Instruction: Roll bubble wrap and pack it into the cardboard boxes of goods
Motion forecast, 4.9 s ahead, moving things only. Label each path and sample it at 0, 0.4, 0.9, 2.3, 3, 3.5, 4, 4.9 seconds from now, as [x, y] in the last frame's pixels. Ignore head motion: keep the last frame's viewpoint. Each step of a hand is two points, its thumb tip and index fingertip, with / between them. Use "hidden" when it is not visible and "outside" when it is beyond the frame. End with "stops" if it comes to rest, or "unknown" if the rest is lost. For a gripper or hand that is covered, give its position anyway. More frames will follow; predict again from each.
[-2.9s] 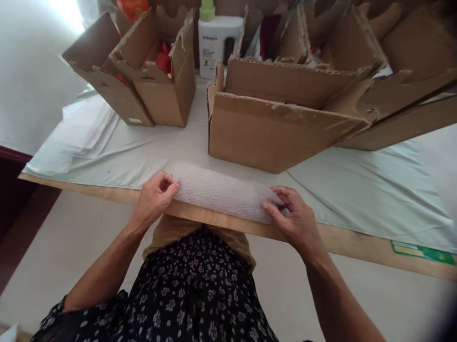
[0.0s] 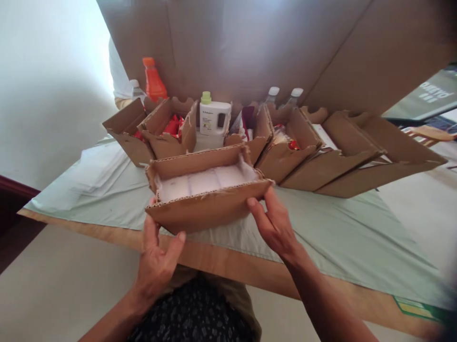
bubble wrap sheet: [206, 181] [187, 175] [193, 165] [209, 120] stops
open cardboard box: [207, 192] [188, 183] [190, 174] [205, 124] stops
cardboard box with red snack bags: [170, 130] [170, 130] [170, 130] [170, 130] [201, 199] [227, 187] [233, 166] [233, 166]
left hand: [182, 226]/[156, 196] [184, 241]/[157, 210] [203, 242]/[184, 208] [205, 243]/[214, 237] [160, 242]/[133, 218] [188, 211]/[180, 189] [178, 234]/[180, 225] [178, 234]/[181, 230]
right hand: [249, 198]/[245, 182] [222, 167]/[225, 147] [221, 167]/[216, 149] [181, 156]/[181, 139] [250, 202]/[248, 195] [247, 215]/[250, 204] [249, 231]/[246, 218] [249, 229]/[246, 217]

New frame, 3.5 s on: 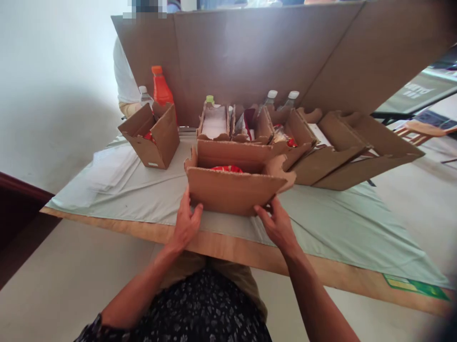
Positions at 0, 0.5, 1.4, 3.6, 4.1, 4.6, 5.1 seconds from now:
cardboard box with red snack bags: [234, 180] [239, 162] stops
bubble wrap sheet: hidden hidden hidden [116, 162] [110, 176] [200, 233] [225, 237]
left hand: [198, 203]/[190, 184] [189, 225]/[191, 217] [189, 225]/[192, 222] [112, 167]/[113, 169] [102, 184]/[108, 186] [167, 236]/[175, 237] [201, 206]/[199, 210]
right hand: [252, 205]/[254, 196] [254, 221]/[250, 210] [253, 219]/[250, 209] [257, 205]/[259, 201] [269, 209]/[267, 205] [229, 222]/[218, 208] [248, 263]/[248, 266]

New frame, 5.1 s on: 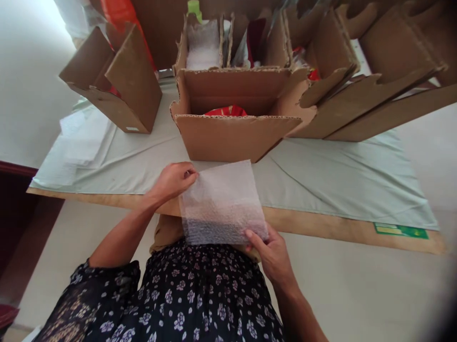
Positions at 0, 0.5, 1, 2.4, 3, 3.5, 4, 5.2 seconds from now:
bubble wrap sheet: [222, 203] [223, 201] [224, 202] [217, 190] [214, 192] [220, 194] [225, 204] [242, 161]
left hand: [195, 175]/[194, 179] [209, 202]/[213, 187] [212, 211]/[214, 188] [189, 193]/[189, 183] [183, 188]/[182, 187] [188, 191]/[180, 176] [184, 200]/[197, 201] [179, 162]/[186, 166]
right hand: [245, 226]/[245, 227] [258, 223]/[253, 214] [264, 231]/[260, 211] [242, 200]/[241, 190] [241, 187]/[244, 185] [252, 190]/[264, 171] [263, 205]/[245, 202] [303, 155]/[290, 150]

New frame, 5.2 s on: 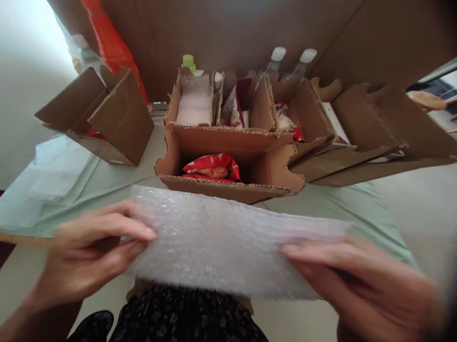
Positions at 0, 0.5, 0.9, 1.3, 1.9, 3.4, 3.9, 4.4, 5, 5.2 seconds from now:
bubble wrap sheet: [225, 244] [205, 248] [191, 251] [185, 241] [188, 248] [198, 286] [257, 161] [247, 172] [249, 169] [250, 165]
left hand: [153, 234]/[161, 239] [175, 219]/[185, 216] [181, 310]/[191, 288] [174, 263]/[180, 247] [176, 273]/[182, 264] [191, 292]/[201, 261] [177, 251]/[185, 244] [177, 248]/[187, 242] [179, 216]/[163, 185] [190, 208]/[172, 176]
right hand: [290, 244]/[277, 242] [223, 286]/[219, 258] [207, 291]/[200, 274] [204, 289]/[195, 272] [195, 267]/[187, 260] [213, 296]/[204, 275] [263, 161]/[264, 158] [252, 168]/[256, 173] [299, 204]/[301, 186] [250, 204]/[257, 197]

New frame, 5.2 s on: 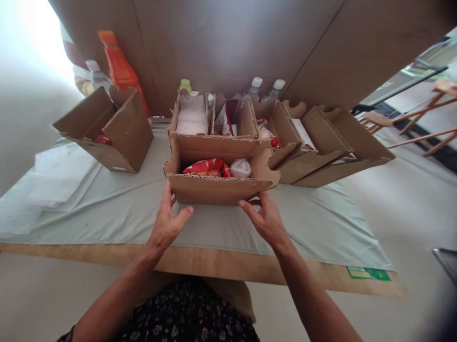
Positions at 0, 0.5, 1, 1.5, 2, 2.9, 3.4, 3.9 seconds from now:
cardboard box with red snack bags: [218, 173] [199, 187] [118, 180] [143, 157] [148, 130] stops
cardboard box with white label and snack packets: [109, 130] [109, 130] [109, 130] [109, 130] [109, 130] [50, 187] [118, 201] [217, 177]
bubble wrap sheet: [241, 168] [229, 178] [139, 154] [144, 139] [154, 112] stops
left hand: [190, 206]/[174, 179] [165, 243]/[147, 215] [147, 254]/[113, 229] [159, 220]/[144, 195] [161, 179]/[156, 160] [127, 200]/[139, 191] [35, 201]/[74, 188] [135, 181]/[135, 171]
right hand: [242, 201]/[247, 196] [233, 217]/[238, 209] [152, 171]/[160, 148] [174, 186]/[174, 176] [174, 189]/[173, 178] [181, 186]/[179, 183] [169, 219]/[167, 199] [246, 214]/[246, 201]

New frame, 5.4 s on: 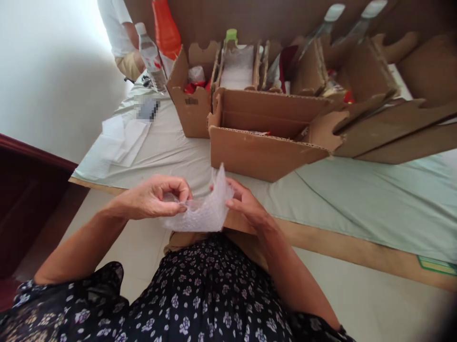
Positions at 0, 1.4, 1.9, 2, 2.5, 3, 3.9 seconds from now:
cardboard box with white label and snack packets: [268, 136] [259, 131] [262, 127] stops
bubble wrap sheet: [202, 209] [235, 206] [233, 206] [234, 206] [232, 206] [231, 201] [230, 208]
left hand: [189, 208]/[179, 205] [216, 159]/[215, 154] [219, 205]/[225, 195] [214, 207]/[222, 196] [195, 221]/[206, 220] [202, 192]/[201, 183] [220, 187]/[228, 177]
right hand: [225, 199]/[217, 183] [283, 163]/[280, 156] [254, 208]/[249, 198] [267, 215]/[260, 203] [272, 234]/[258, 228] [261, 198]/[263, 191] [239, 242]/[229, 234]

